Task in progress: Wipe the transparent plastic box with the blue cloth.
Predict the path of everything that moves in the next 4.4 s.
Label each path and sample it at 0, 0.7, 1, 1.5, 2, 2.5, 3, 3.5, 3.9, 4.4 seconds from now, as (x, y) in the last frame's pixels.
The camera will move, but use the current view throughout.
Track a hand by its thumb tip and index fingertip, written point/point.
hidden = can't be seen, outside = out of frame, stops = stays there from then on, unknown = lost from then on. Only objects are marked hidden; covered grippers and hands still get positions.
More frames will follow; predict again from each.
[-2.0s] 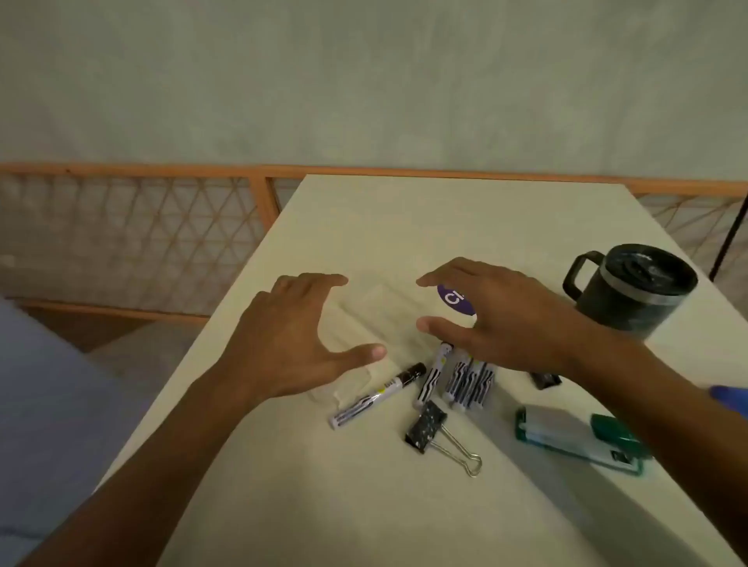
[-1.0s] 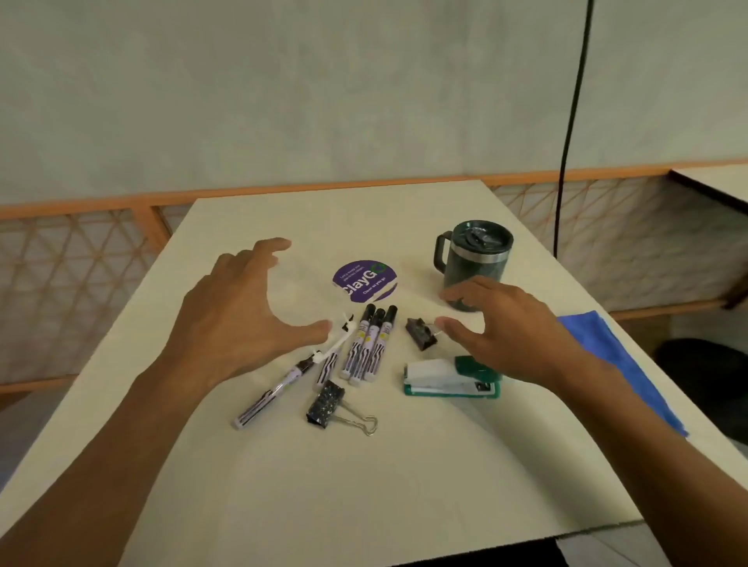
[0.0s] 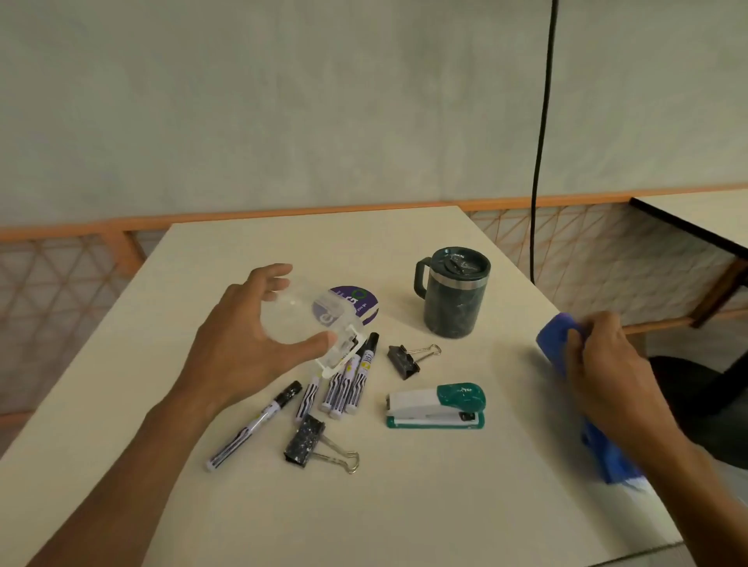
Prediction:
transparent plastic box: (310, 318) (269, 272) (251, 242) (251, 179) (256, 179) (254, 172) (248, 212) (277, 295) (284, 295) (277, 296)
blue cloth: (588, 403) (323, 263) (294, 231) (315, 226) (315, 214) (307, 203) (306, 224) (315, 283) (317, 277) (319, 297)
left hand: (335, 341)/(296, 267) (258, 284)/(229, 230) (244, 262)/(214, 206) (256, 229)/(215, 114) (272, 239)/(220, 112) (274, 227)/(217, 95) (270, 250)/(229, 140) (290, 338)/(255, 237) (298, 342)/(263, 242) (287, 344)/(254, 246)
right hand: (566, 333)/(573, 341) (318, 198)/(331, 203) (299, 165)/(302, 174) (304, 158)/(304, 145) (301, 143)/(313, 130) (293, 145)/(279, 110) (287, 181)/(259, 151) (315, 283)/(294, 243) (318, 290)/(298, 249) (322, 306)/(296, 270)

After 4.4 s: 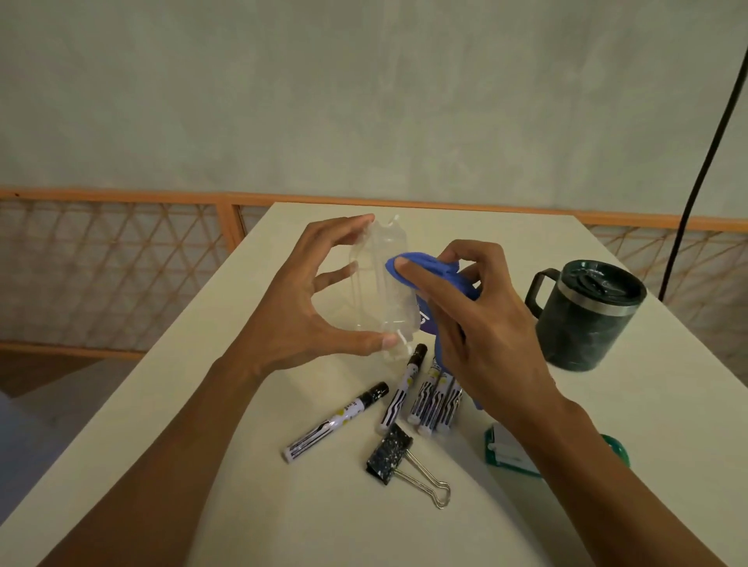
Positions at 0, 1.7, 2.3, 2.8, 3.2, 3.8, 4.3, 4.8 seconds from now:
transparent plastic box: (385, 284) (386, 290) (377, 281) (383, 292) (375, 264) (380, 264) (377, 263) (372, 249)
blue cloth: (439, 292) (443, 280) (435, 288) (434, 304) (445, 334) (431, 322) (441, 359) (430, 342)
left hand: (388, 339)/(369, 225) (399, 352)/(388, 232) (379, 342)/(367, 225) (380, 352)/(376, 237) (383, 331)/(365, 215) (383, 324)/(372, 220) (383, 319)/(371, 221) (376, 300)/(361, 211)
right hand: (432, 303)/(412, 258) (433, 288)/(419, 263) (439, 303)/(399, 284) (438, 322)/(399, 312) (442, 309)/(417, 286) (438, 319)/(409, 298) (452, 309)/(415, 296) (451, 305)/(414, 280)

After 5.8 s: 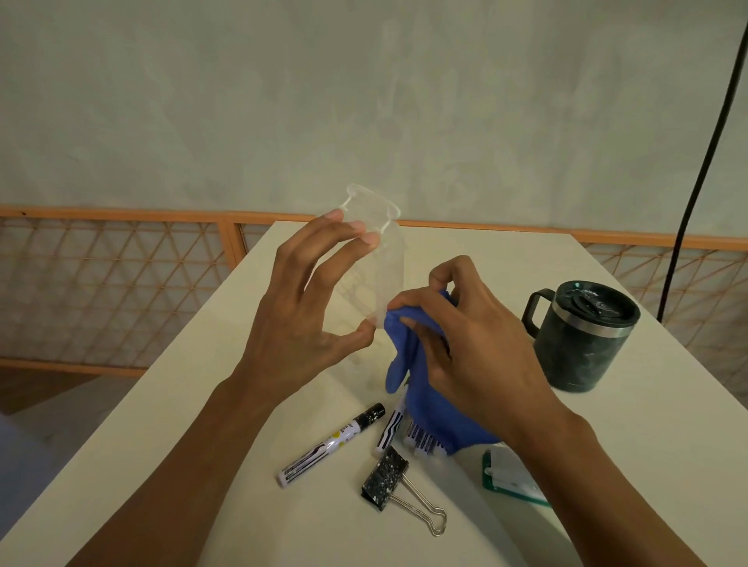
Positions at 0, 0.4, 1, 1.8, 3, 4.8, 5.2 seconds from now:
transparent plastic box: (368, 260) (365, 262) (374, 284) (353, 294) (331, 289) (340, 290) (352, 285)
blue cloth: (423, 376) (456, 322) (437, 372) (399, 340) (390, 343) (393, 344) (394, 351)
left hand: (376, 307)/(364, 241) (380, 327)/(330, 219) (381, 341)/(351, 240) (325, 281)/(353, 266) (310, 268)/(344, 268) (315, 273)/(343, 267) (333, 250)/(353, 253)
right hand: (423, 325)/(400, 302) (465, 283)/(465, 246) (436, 296)/(409, 279) (406, 283)/(392, 252) (385, 305)/(362, 270) (411, 290)/(403, 257) (403, 306)/(396, 262)

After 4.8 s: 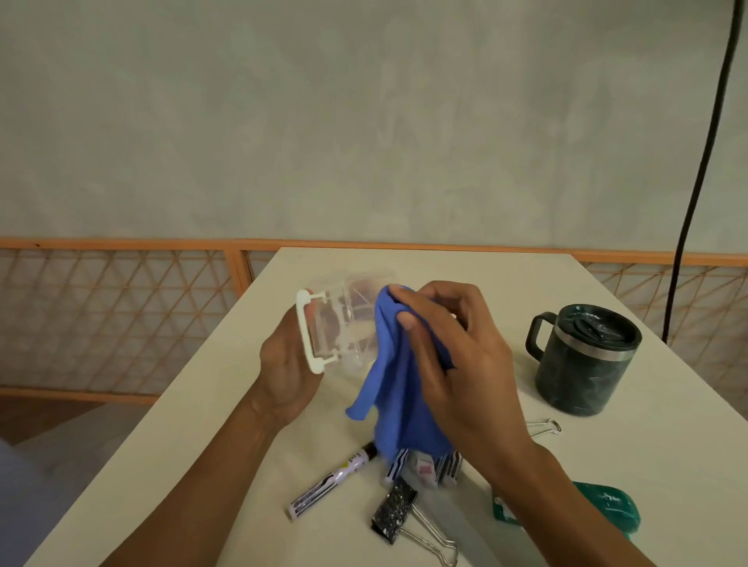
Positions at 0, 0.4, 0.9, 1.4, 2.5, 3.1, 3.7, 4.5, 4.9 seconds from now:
transparent plastic box: (347, 321) (359, 316) (348, 343) (355, 336) (357, 336) (358, 332) stops
blue cloth: (400, 374) (401, 381) (419, 392) (416, 401) (431, 418) (431, 417) (409, 369) (398, 393) (405, 390)
left hand: (324, 307)/(349, 297) (340, 284)/(359, 284) (370, 309)/(364, 301) (334, 314)/(346, 293) (346, 321)/(354, 309) (337, 322)/(345, 303) (343, 309)/(342, 303) (329, 304)/(329, 296) (334, 299)/(331, 290)
right hand: (416, 321)/(408, 288) (408, 335)/(400, 294) (409, 332)/(409, 303) (404, 335)/(403, 308) (397, 322)/(393, 328) (402, 338)/(393, 342) (389, 348)/(386, 313) (405, 367)/(372, 340) (390, 353)/(378, 321)

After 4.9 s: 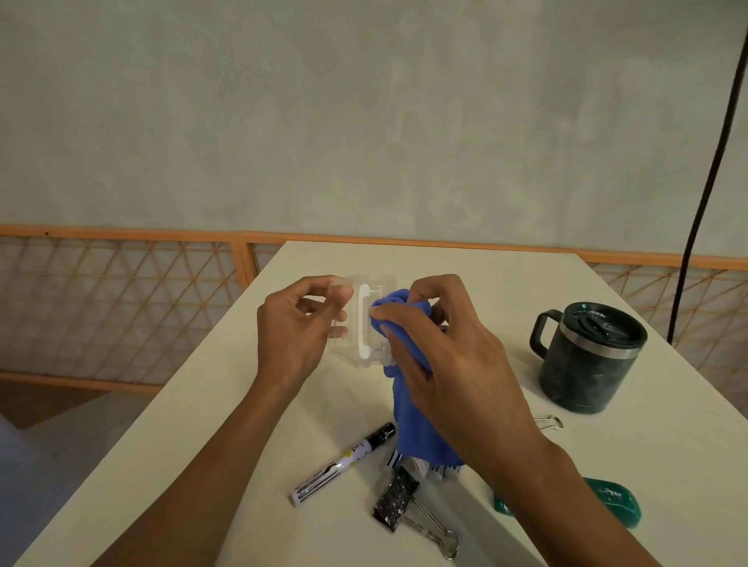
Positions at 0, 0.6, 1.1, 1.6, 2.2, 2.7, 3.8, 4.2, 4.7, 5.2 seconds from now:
transparent plastic box: (365, 319) (364, 329) (370, 331) (370, 331) (364, 304) (401, 294) (402, 293) (406, 305) stops
blue cloth: (410, 380) (425, 362) (410, 387) (423, 378) (407, 376) (441, 355) (446, 353) (442, 344) (431, 355) (432, 357)
left hand: (340, 290)/(338, 281) (336, 292)/(338, 278) (339, 290)/(343, 280) (338, 289)/(340, 278) (342, 300)/(340, 295) (394, 349)/(377, 283) (403, 337)/(380, 291) (385, 325)/(392, 303) (387, 322)/(379, 299) (391, 325)/(380, 302)
right hand: (396, 344)/(384, 312) (422, 315)/(409, 282) (411, 336)/(394, 307) (402, 329)/(415, 290) (402, 342)/(413, 299) (451, 306)/(470, 279) (462, 315)/(454, 281) (458, 312)/(457, 274) (442, 319)/(435, 281) (450, 324)/(435, 293)

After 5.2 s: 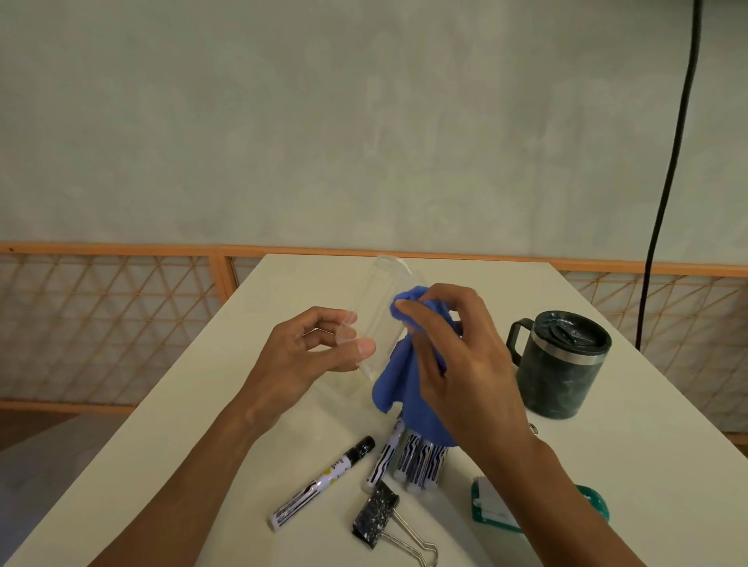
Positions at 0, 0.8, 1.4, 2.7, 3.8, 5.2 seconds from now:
transparent plastic box: (381, 314) (375, 299) (378, 296) (355, 293) (390, 302) (357, 329)
blue cloth: (408, 369) (393, 380) (414, 374) (422, 362) (430, 369) (405, 353)
left hand: (367, 339)/(357, 316) (355, 327)/(349, 314) (354, 327)/(349, 308) (365, 339)/(324, 284) (378, 358)/(355, 282) (377, 391)/(343, 277)
right hand: (424, 336)/(409, 306) (415, 322)/(414, 291) (435, 315)/(433, 290) (438, 318)/(444, 282) (442, 315)/(441, 290) (400, 329)/(376, 292)

